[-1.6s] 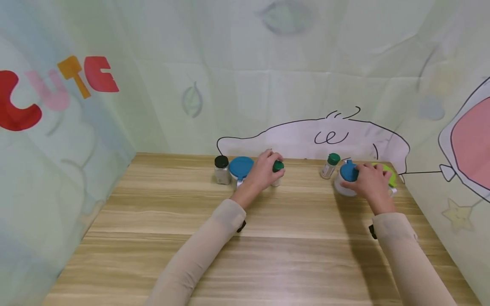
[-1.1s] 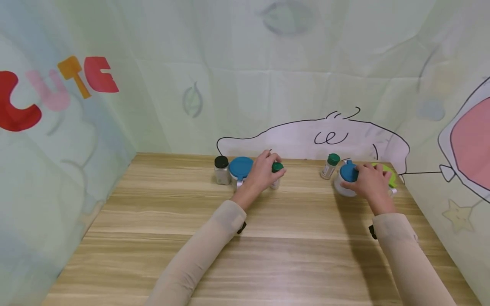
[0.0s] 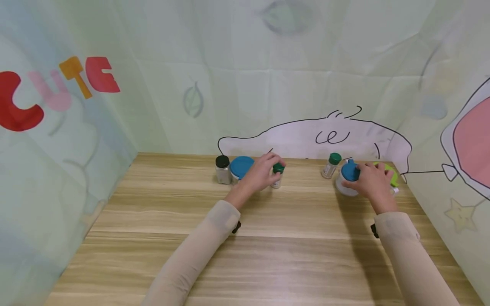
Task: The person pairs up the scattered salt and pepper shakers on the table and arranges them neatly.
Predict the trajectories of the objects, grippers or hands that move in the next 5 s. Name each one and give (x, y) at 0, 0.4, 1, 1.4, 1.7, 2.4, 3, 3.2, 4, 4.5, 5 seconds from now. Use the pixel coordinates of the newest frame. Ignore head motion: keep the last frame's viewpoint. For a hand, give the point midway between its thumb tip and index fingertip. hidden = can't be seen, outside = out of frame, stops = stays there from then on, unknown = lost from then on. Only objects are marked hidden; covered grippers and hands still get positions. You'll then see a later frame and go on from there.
seasoning jar with blue lid: (351, 178) (351, 179) (351, 179) (350, 178) (350, 179) (349, 179) (350, 178) (350, 178) (349, 181) (344, 181) (326, 182)
right hand: (339, 173) (339, 174) (339, 174) (339, 173) (340, 172) (337, 171) (337, 171) (337, 171) (335, 172) (330, 172) (312, 173)

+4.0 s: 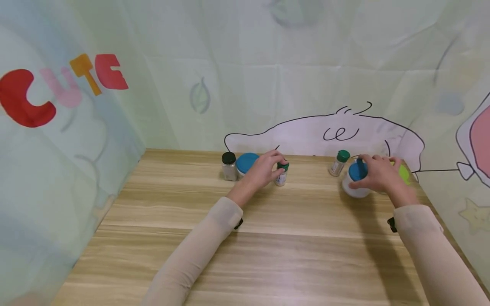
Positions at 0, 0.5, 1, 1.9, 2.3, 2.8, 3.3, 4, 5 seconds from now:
seasoning jar with blue lid: (358, 179) (352, 180) (334, 180) (309, 180) (304, 180) (302, 178) stops
right hand: (343, 170) (338, 170) (319, 171) (293, 172) (288, 172) (286, 170) (287, 167) (292, 177) (292, 175)

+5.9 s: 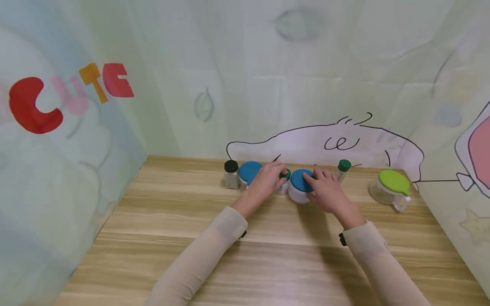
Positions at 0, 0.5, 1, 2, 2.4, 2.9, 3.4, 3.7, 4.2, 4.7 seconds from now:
left hand: (276, 177) (277, 177) (277, 177) (276, 178) (276, 178) (278, 176) (278, 176) (278, 176) (284, 176) (291, 178)
right hand: (294, 184) (293, 184) (293, 183) (290, 183) (292, 183) (290, 183) (290, 183) (291, 183) (303, 177) (336, 176)

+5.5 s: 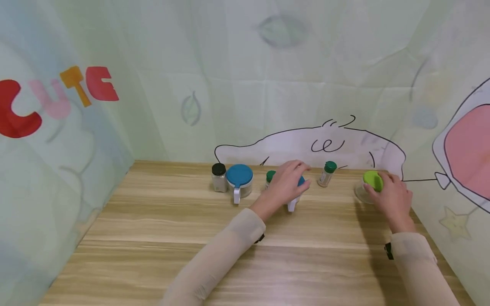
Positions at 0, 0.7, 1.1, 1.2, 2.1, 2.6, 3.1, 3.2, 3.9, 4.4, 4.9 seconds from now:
small shaker with green cap: (327, 173) (328, 171) (328, 171) (329, 171) (329, 171) (336, 184) (330, 190) stops
left hand: (300, 174) (321, 173) (324, 170) (324, 169) (324, 171) (332, 178) (327, 182) (326, 182) (326, 180) (323, 184) (322, 185)

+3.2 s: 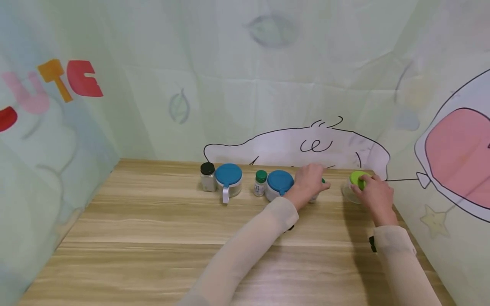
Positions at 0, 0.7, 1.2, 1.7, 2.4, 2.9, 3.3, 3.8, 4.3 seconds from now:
seasoning jar with lime-green lid: (359, 187) (358, 187) (359, 186) (358, 187) (359, 187) (355, 186) (338, 187) (333, 192) hidden
right hand: (346, 182) (346, 182) (346, 182) (347, 181) (350, 175) (348, 173) (331, 174) (327, 179) unknown

